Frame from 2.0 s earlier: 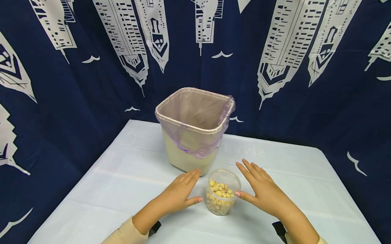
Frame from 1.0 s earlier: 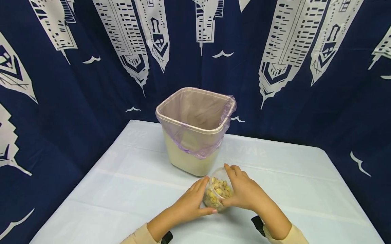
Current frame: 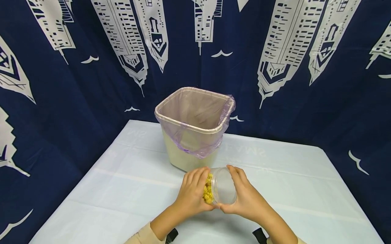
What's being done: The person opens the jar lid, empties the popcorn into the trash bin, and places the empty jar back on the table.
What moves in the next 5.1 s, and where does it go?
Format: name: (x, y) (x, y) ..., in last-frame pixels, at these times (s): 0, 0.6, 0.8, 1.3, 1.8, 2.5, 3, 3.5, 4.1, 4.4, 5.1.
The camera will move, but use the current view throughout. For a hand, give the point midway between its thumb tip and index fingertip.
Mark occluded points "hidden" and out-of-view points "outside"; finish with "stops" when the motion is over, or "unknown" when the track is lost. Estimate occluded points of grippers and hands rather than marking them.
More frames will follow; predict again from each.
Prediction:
clear plastic jar: (214, 187) (216, 188) (216, 188) (215, 195) (215, 191) (213, 194) (213, 193) (212, 194) (214, 192) stops
clear round jar lid: (225, 186) (229, 188) (229, 189) (227, 197) (229, 191) (226, 195) (225, 192) (226, 195) (248, 188) (256, 198) (256, 207)
right hand: (226, 185) (227, 187) (226, 189) (226, 200) (229, 184) (222, 194) (226, 184) (224, 197) (247, 187) (254, 197) (254, 204)

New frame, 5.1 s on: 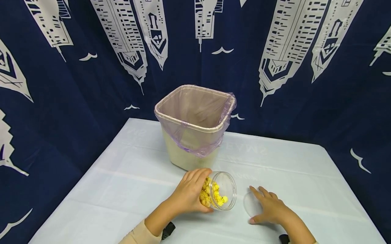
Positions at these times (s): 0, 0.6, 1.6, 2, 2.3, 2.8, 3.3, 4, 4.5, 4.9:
clear plastic jar: (215, 190) (215, 190) (215, 190) (213, 185) (200, 167) (173, 124) (172, 87) (169, 85) (170, 78) (176, 81)
yellow popcorn: (211, 194) (210, 194) (211, 193) (210, 187) (198, 171) (172, 130) (168, 95) (174, 94) (183, 103) hidden
left hand: (216, 192) (216, 192) (216, 191) (213, 185) (201, 168) (175, 126) (174, 92) (178, 85) (186, 83) (192, 88)
right hand: (255, 203) (254, 151) (233, 106) stops

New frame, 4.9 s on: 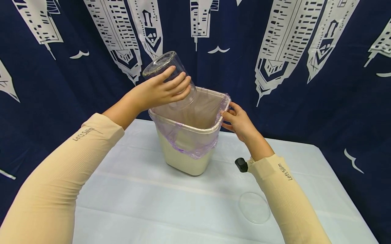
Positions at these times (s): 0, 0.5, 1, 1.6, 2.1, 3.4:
clear plastic jar: (170, 81) (167, 77) (181, 80) (206, 133) (213, 163) (209, 186)
left hand: (187, 88) (175, 81) (181, 82) (206, 136) (214, 166) (212, 186)

